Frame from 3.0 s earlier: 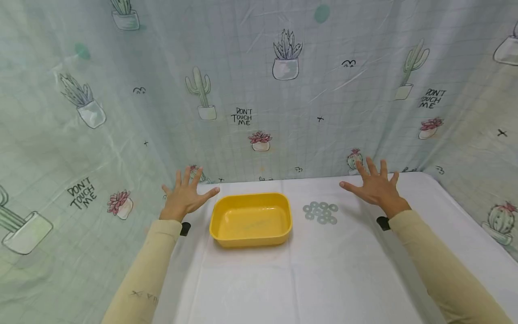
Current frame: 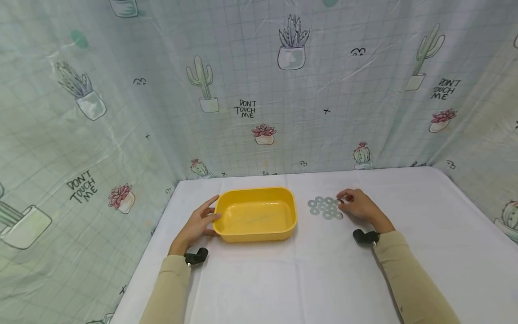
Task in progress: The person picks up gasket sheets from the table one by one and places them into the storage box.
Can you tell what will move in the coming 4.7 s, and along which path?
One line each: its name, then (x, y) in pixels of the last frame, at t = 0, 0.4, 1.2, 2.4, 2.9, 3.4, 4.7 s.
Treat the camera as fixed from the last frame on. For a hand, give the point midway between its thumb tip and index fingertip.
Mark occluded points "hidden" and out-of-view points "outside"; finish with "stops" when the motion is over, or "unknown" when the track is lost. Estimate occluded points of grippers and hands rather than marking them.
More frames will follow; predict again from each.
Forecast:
round silver metal gasket: (338, 202) (338, 202) (340, 201) (338, 199) (334, 191) (326, 190) (305, 194)
right hand: (337, 203) (338, 203) (338, 203) (339, 197) (335, 190) (327, 189) (306, 191)

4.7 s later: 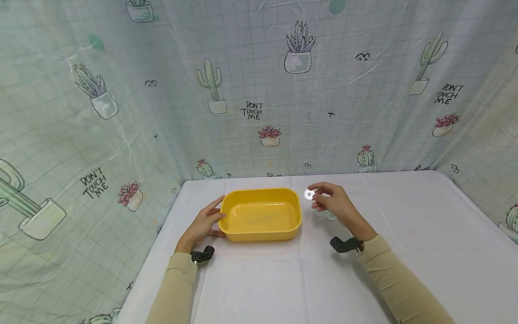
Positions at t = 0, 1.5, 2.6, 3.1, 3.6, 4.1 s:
round silver metal gasket: (309, 194) (274, 195) (252, 196) (248, 196) (244, 194) (241, 199)
right hand: (310, 192) (273, 193) (252, 195) (247, 194) (244, 192) (239, 197)

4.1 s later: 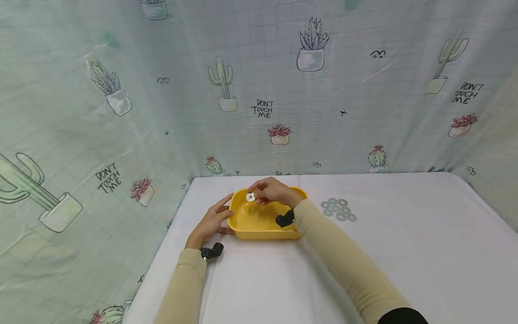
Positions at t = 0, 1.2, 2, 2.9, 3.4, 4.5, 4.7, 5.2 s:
round silver metal gasket: (250, 197) (252, 211) stops
right hand: (249, 195) (250, 209) (250, 209) (292, 182) (337, 196) (351, 216) stops

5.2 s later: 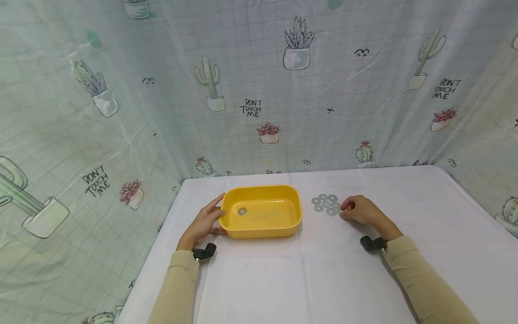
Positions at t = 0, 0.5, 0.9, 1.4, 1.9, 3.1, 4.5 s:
round silver metal gasket: (343, 212) (340, 211) (339, 212) (339, 212) (339, 208) (323, 197) (283, 189)
right hand: (340, 214) (339, 213) (339, 213) (339, 211) (339, 207) (324, 198) (284, 188)

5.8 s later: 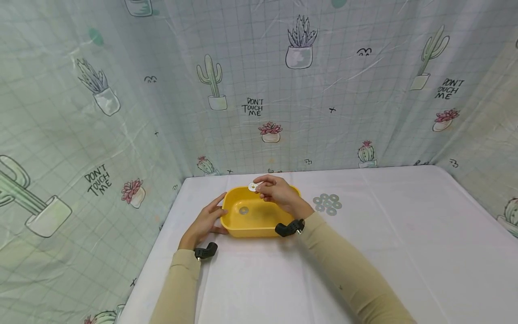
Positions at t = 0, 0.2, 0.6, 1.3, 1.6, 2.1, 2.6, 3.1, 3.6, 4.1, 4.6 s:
round silver metal gasket: (253, 187) (251, 187) (246, 187) (248, 196) (250, 199) (253, 210) stops
right hand: (254, 185) (251, 186) (246, 184) (247, 193) (249, 198) (252, 208) (253, 207) (254, 194) (298, 176) (335, 185) (336, 192)

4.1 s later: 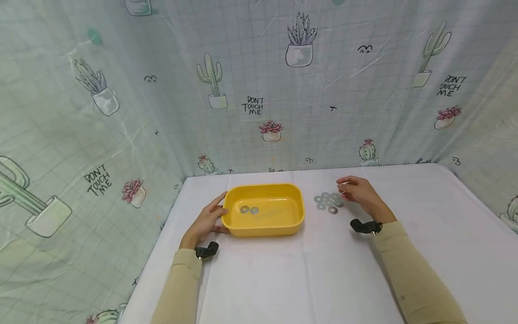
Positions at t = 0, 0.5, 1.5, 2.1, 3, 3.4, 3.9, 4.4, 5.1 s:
round silver metal gasket: (335, 195) (335, 195) (335, 196) (334, 196) (335, 195) (336, 194) (335, 193) (334, 189) (319, 181)
right hand: (336, 184) (337, 191) (334, 196) (334, 197) (335, 193) (335, 192) (338, 190) (336, 187) (321, 179)

